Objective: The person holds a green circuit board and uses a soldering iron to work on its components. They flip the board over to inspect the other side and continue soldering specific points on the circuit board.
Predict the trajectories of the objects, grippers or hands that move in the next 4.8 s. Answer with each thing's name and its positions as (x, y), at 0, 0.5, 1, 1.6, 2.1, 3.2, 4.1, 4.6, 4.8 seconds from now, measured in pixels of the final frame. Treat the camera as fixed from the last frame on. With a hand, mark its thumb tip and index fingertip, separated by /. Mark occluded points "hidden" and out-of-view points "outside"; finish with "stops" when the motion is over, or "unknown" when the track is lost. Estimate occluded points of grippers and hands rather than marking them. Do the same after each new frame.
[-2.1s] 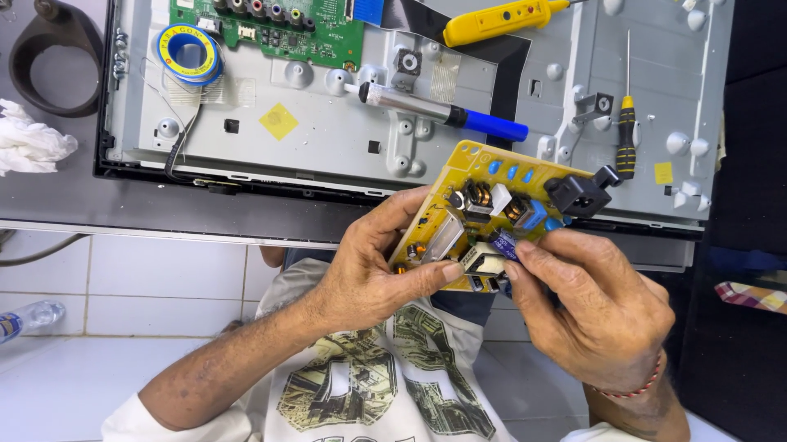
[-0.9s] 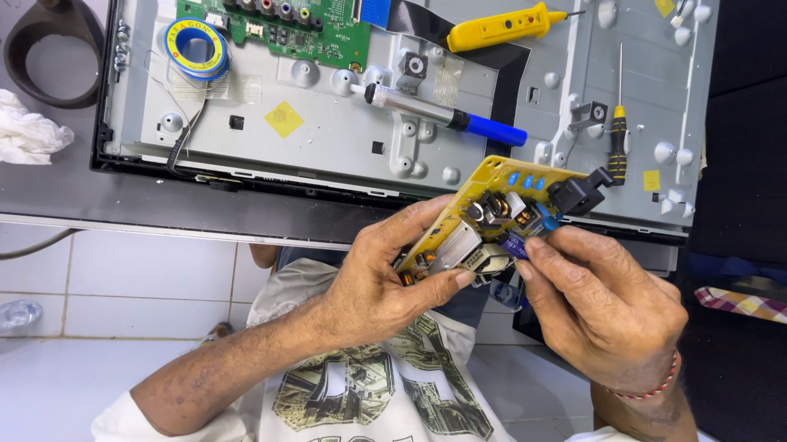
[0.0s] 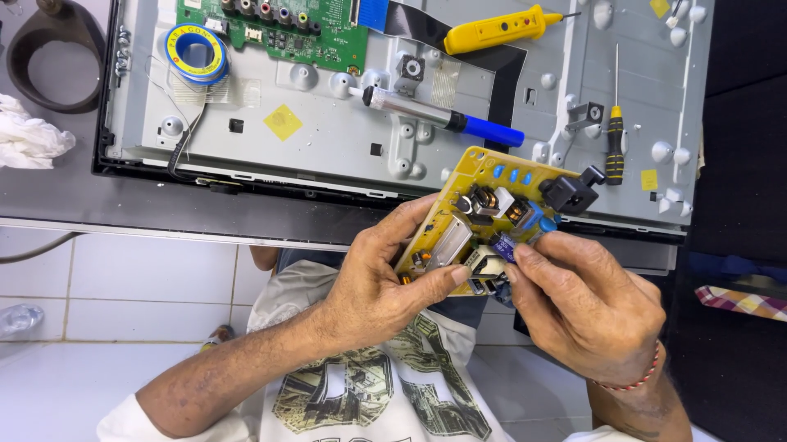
green and yellow circuit board: (489, 221) (488, 227) (485, 224) (481, 226) (477, 224) (480, 225) (476, 230) (486, 229) (483, 227)
left hand: (464, 270)/(459, 192) (467, 276)/(469, 203) (465, 270)/(466, 198) (460, 271)/(464, 202) (456, 271)/(459, 200) (459, 271)/(463, 198) stops
right hand: (509, 260)/(522, 255) (508, 263)/(498, 229) (505, 257)/(495, 225) (500, 262)/(499, 234) (501, 261)/(516, 246) (514, 261)/(519, 243) (499, 255)/(504, 246) (503, 262)/(514, 255) (501, 262)/(527, 248)

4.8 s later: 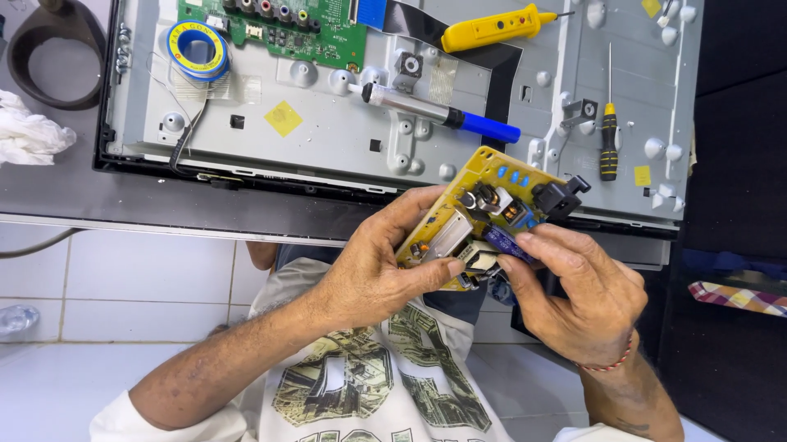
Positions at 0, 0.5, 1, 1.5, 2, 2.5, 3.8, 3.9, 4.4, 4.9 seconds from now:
purple cylindrical capacitor: (508, 244) (503, 236) (511, 233) (512, 238) (502, 232) (493, 234) (480, 232) (481, 231) (480, 231) hidden
left hand: (463, 264)/(466, 194) (453, 261)/(452, 188) (454, 261)/(447, 191) (455, 267)/(449, 196) (453, 261)/(452, 192) (450, 267)/(452, 196) (446, 261)/(453, 200) (447, 261)/(453, 198) (449, 257)/(453, 194) (446, 263)/(453, 198)
right hand: (500, 253)/(525, 239) (502, 253)/(529, 244) (534, 260)/(604, 189) (525, 253)/(576, 192) (512, 242)/(567, 190) (504, 246)/(531, 186) (480, 241)/(504, 183) (482, 239)/(506, 182) (481, 235)/(508, 183) (478, 240)/(512, 191)

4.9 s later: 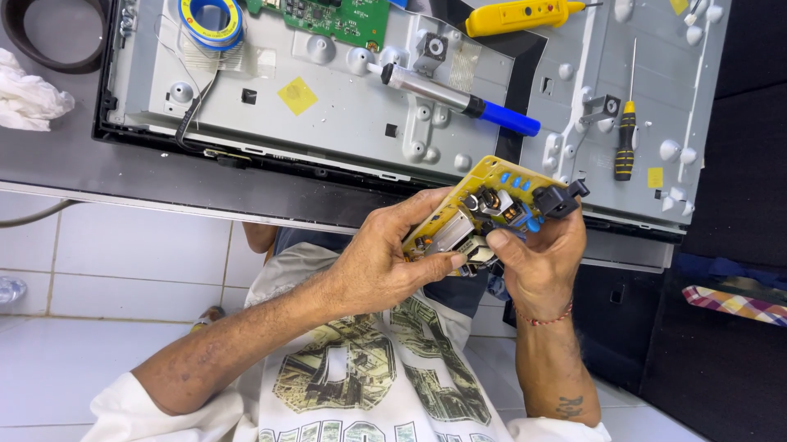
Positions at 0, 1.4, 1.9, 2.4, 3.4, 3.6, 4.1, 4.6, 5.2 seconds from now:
green and yellow circuit board: (487, 216) (472, 215) (475, 219) (472, 217) (478, 213) (479, 213) (467, 222) (458, 219) (459, 203)
purple cylindrical capacitor: hidden (486, 226) hidden hidden (501, 219) (500, 223) (479, 247) (469, 242) (473, 223)
left hand: (462, 258)/(472, 190) (453, 253)/(463, 191) (458, 256)/(466, 191) (453, 260)/(464, 189) (458, 241)/(457, 174) (467, 252)/(465, 185) (469, 247)/(447, 201) (448, 239)/(424, 205) (456, 221)/(431, 184)
right hand: (494, 235)/(530, 186) (513, 236)/(500, 228) (496, 241)/(482, 223) (508, 240)/(490, 227) (514, 234)/(518, 195) (509, 234)/(517, 207) (488, 261)/(509, 232) (479, 253)/(500, 221) (477, 235)/(497, 205)

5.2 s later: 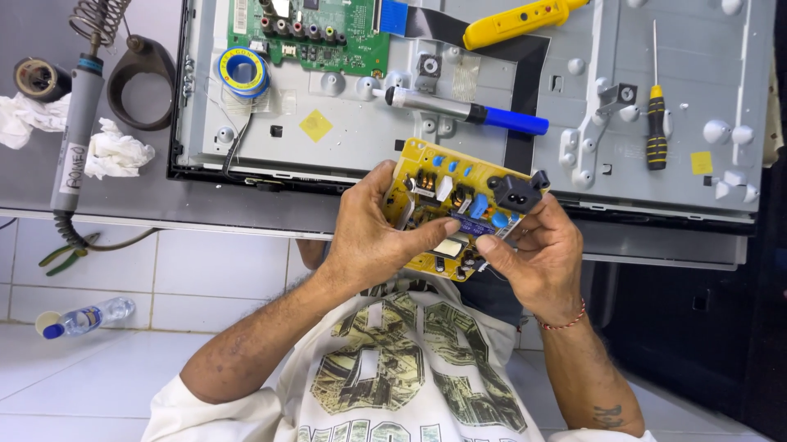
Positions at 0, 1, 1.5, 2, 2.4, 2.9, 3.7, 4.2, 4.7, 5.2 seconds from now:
green and yellow circuit board: (460, 209) (403, 231) (425, 210) (376, 225) (321, 252) (241, 221) (324, 205) (318, 201) (327, 200) (318, 200)
purple cylindrical capacitor: (475, 227) (423, 249) (442, 247) (382, 261) hidden hidden hidden hidden hidden hidden
left hand: (454, 226)/(429, 193) (396, 260)/(376, 217) (396, 310)/(381, 286) (366, 308)/(304, 255) (371, 359)/(272, 269) (240, 276)/(254, 247) (329, 231)/(334, 200) (320, 225)/(325, 194) (323, 224)/(332, 191) (313, 224)/(322, 190)
right hand: (482, 238)/(502, 208) (433, 261)/(450, 226) (449, 266)/(512, 218) (408, 276)/(483, 265) (336, 327)/(366, 303) (230, 354)/(220, 314) (328, 203)/(328, 184) (328, 195)/(338, 181) (343, 197)/(371, 150) (332, 199)/(355, 149)

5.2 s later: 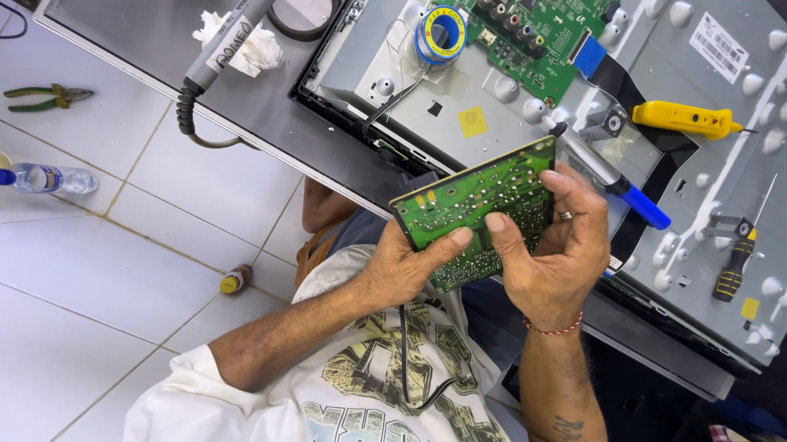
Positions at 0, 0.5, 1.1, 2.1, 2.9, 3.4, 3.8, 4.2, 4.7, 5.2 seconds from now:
green and yellow circuit board: (477, 211) (209, 164) (9, 186) outside (460, 170) (460, 172) (461, 181) (452, 193) stops
gray soldering iron: (237, 27) (237, 27) (237, 27) (362, 70) (657, 275) (631, 275) (635, 256) (623, 250) stops
left hand: (465, 234)/(481, 201) (210, 228)/(186, 178) outside outside (442, 186)/(456, 167) (445, 185)/(440, 201) (446, 177)/(462, 166) (440, 186)/(454, 178) (438, 192)/(451, 192) (435, 196)/(437, 207)
right hand: (496, 218)/(550, 183) (581, 204)/(601, 204) (392, 87)/(401, 73) (325, 46)/(334, 43) (686, 297)/(669, 268) (635, 265)/(641, 262) (635, 248)/(642, 244) (622, 242)/(632, 237) (616, 237)/(628, 234) (615, 241)/(623, 235)

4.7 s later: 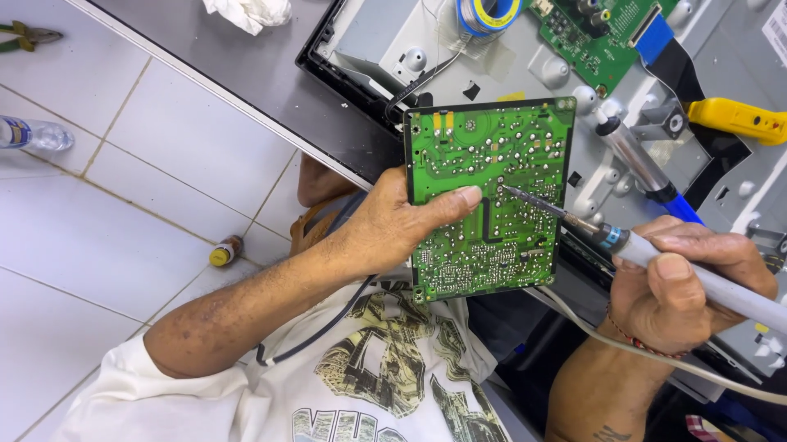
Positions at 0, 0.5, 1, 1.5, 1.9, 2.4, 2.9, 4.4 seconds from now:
gray soldering iron: (668, 264) (663, 269) (661, 276) (659, 276) (653, 282) (642, 296) (626, 304) (599, 329)
left hand: (472, 194)/(482, 191) (468, 198)/(465, 208) (470, 199)/(450, 216) (470, 200)/(454, 216) (471, 192)/(486, 188) (472, 190)/(483, 193) (472, 190)/(474, 203) (472, 194)/(481, 193)
right hand: (666, 257)/(677, 252) (663, 260)/(671, 252) (656, 267)/(669, 262) (653, 268)/(667, 264) (647, 274)/(660, 271) (635, 290)/(650, 284) (618, 297)/(635, 292) (584, 322)/(604, 317)

